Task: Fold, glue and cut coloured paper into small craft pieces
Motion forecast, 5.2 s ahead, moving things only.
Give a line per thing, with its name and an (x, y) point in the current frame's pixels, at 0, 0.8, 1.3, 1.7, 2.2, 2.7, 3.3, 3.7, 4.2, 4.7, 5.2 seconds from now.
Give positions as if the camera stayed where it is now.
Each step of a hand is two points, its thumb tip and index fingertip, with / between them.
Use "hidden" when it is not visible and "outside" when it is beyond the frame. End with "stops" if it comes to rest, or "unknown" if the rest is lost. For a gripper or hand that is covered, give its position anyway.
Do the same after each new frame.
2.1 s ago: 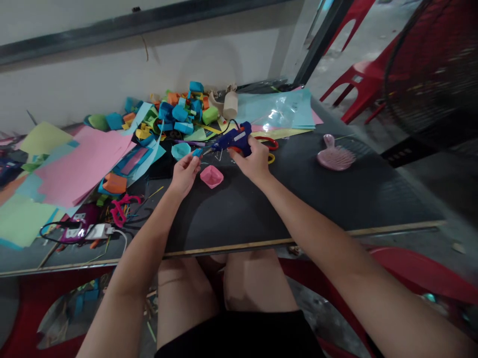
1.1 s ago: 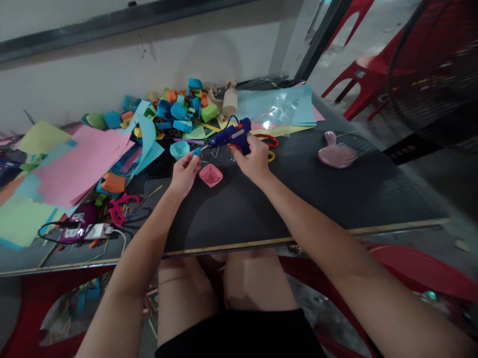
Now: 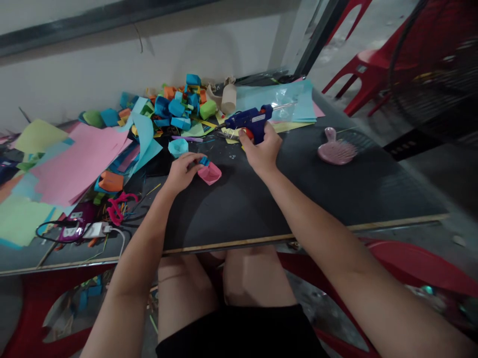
dark blue glue gun: (251, 119) (254, 117) (256, 116) (261, 115) (262, 117) (259, 118) (256, 120) (259, 120) stops
small blue folded paper strip: (204, 161) (211, 170) (214, 173) hidden hidden hidden hidden hidden hidden hidden (212, 165)
left hand: (203, 165)/(206, 159) (208, 171)/(210, 175) (210, 169)/(207, 179) (206, 171)/(204, 179) (200, 178)/(206, 180) (201, 178)/(204, 182) (201, 178)/(205, 181) (201, 177)/(202, 182) (204, 176)/(205, 181) (202, 176)/(204, 183) (197, 160)/(210, 157)
right hand: (239, 130)/(247, 131) (245, 127)/(251, 126) (246, 127)/(253, 127) (250, 124)/(257, 128) (252, 126)/(259, 127) stops

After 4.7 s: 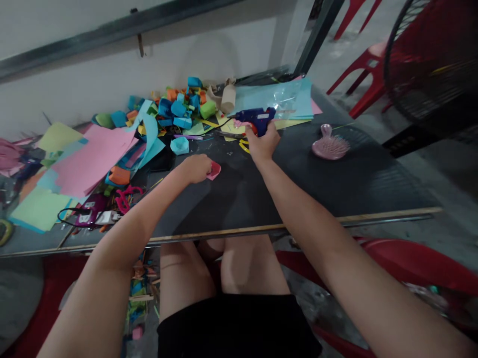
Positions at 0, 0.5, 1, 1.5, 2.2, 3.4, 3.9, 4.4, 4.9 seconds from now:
dark blue glue gun: (257, 117) (258, 118) (256, 117) (254, 117) (240, 126) (231, 133) (233, 132) (256, 124) (256, 127)
pink folded paper cup: (214, 170) (214, 170) (214, 170) (214, 170) (214, 170) (214, 170) (214, 170) (214, 170) (210, 160)
light blue folded paper cup: (180, 145) (180, 145) (181, 143) (191, 154) (196, 154) stops
left hand: (201, 171)/(203, 177) (195, 155)/(208, 153) (184, 143)/(180, 137) (191, 151)/(188, 148) (207, 159)/(206, 157) (209, 158)/(205, 157) (209, 156)/(204, 157) (208, 156)/(205, 155) (208, 154)/(206, 151)
right hand: (248, 125)/(257, 125) (248, 127)/(257, 127) (247, 125)/(255, 126) (245, 125)/(252, 126) (234, 134)/(242, 126) (234, 142)/(232, 130) (235, 139)/(235, 129) (253, 127)/(272, 114) (211, 154)/(208, 146)

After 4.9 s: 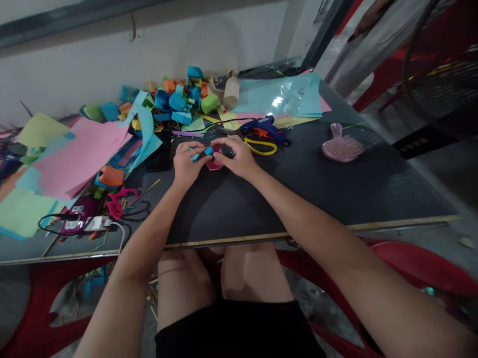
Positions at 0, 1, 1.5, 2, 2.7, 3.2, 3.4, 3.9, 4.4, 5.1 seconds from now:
pink folded paper cup: (214, 163) (218, 172) (218, 172) (217, 173) (221, 173) (222, 172) (223, 173) (225, 176) stops
light blue folded paper cup: (196, 156) (195, 155) (197, 154) (209, 151) (213, 148) (217, 150) (217, 149) (214, 148) (211, 154) (211, 155)
small blue folded paper strip: (209, 151) (215, 157) (213, 164) (216, 165) (220, 165) (222, 167) (222, 166) (223, 164) (223, 167) (222, 167)
left hand: (209, 154)/(207, 151) (208, 152)/(204, 151) (189, 153)/(189, 157) (204, 150)/(205, 145) (216, 154)/(213, 144) (218, 158)/(216, 145) (218, 159)/(217, 145) (210, 152)/(211, 145) (212, 161)/(214, 149) (209, 162)/(206, 155)
right hand: (214, 154)/(211, 146) (212, 151)/(212, 153) (209, 159)/(211, 162) (213, 155)/(215, 158) (213, 151)/(218, 152) (213, 149)/(221, 153) (217, 149)/(221, 152) (219, 144)/(222, 137) (218, 152)/(213, 144) (216, 148)/(214, 141)

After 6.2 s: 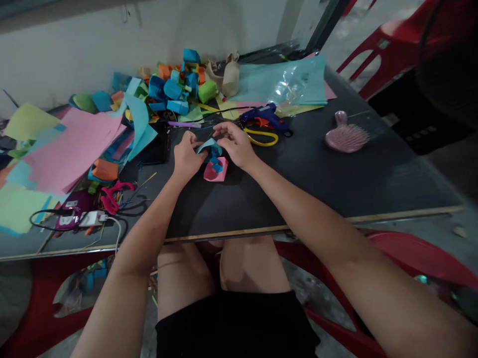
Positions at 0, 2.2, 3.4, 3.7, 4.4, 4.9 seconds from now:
pink folded paper cup: (215, 170) (207, 138) (218, 133) (215, 135) (209, 142) (207, 141)
light blue folded paper cup: (208, 146) (196, 134) (198, 136) (203, 139) (198, 140) (198, 140)
small blue folded paper strip: (216, 159) hidden (208, 133) hidden hidden hidden
left hand: (203, 152)/(195, 145) (201, 137)/(199, 128) (198, 138)/(202, 120) (193, 132)/(210, 122) (188, 134)/(205, 120) (189, 135)/(203, 120)
right hand: (216, 140)/(213, 131) (203, 151)/(205, 125) (219, 137)/(215, 109) (210, 145)/(210, 116) (200, 160)/(202, 128) (203, 152)/(198, 127)

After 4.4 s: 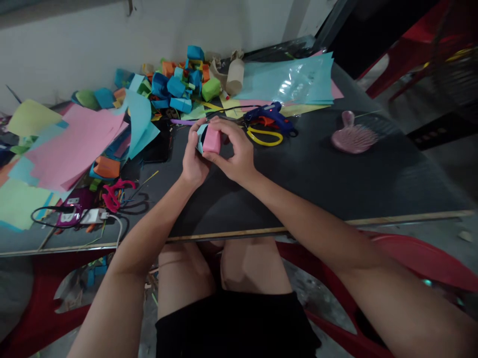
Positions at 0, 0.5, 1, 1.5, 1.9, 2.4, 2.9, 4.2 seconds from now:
pink folded paper cup: (212, 140) (210, 139) (211, 145) (210, 155) (210, 152) (203, 150) (208, 155) (208, 153)
light blue folded paper cup: (201, 138) (201, 138) (203, 140) (200, 152) (198, 152) (193, 156) (196, 157) (195, 146)
left hand: (191, 132)/(209, 117) (192, 133)/(206, 118) (195, 130)/(208, 118) (197, 127)/(216, 131) (198, 131)/(214, 132) (186, 126)/(207, 126) (198, 128)/(214, 129) (211, 136)/(208, 127)
right hand: (203, 158)/(206, 126) (207, 150)/(202, 124) (213, 142)/(204, 128) (207, 151)/(205, 143) (211, 146)/(206, 137) (207, 152)/(204, 133) (205, 154)/(204, 145) (213, 144)/(212, 136)

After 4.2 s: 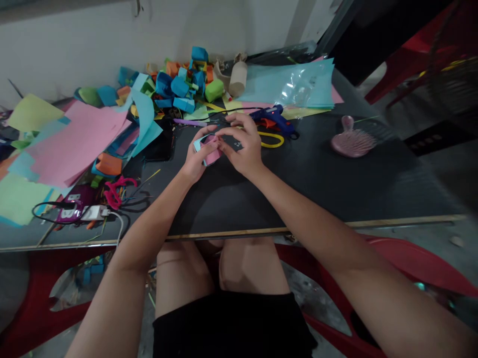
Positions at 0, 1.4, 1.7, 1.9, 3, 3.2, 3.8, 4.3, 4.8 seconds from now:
pink folded paper cup: (211, 152) (205, 148) (201, 146) (201, 147) (206, 151) (207, 154) hidden hidden hidden
light blue folded paper cup: (199, 145) (195, 156) (190, 152) (192, 153) (201, 155) (199, 144) (212, 160) stops
left hand: (214, 136)/(212, 126) (195, 126)/(216, 132) (191, 125)/(211, 132) (191, 125)/(212, 135) (195, 125)/(217, 124) (208, 129)/(219, 127) (223, 172)/(222, 147) (219, 165)/(216, 141) (218, 165)/(215, 148)
right hand: (217, 144)/(216, 136) (206, 161)/(195, 149) (210, 153)/(206, 153) (210, 155)/(205, 156) (197, 164)/(196, 130) (199, 163)/(201, 125) (228, 136)/(224, 112) (220, 155)/(215, 143) (221, 151)/(214, 143)

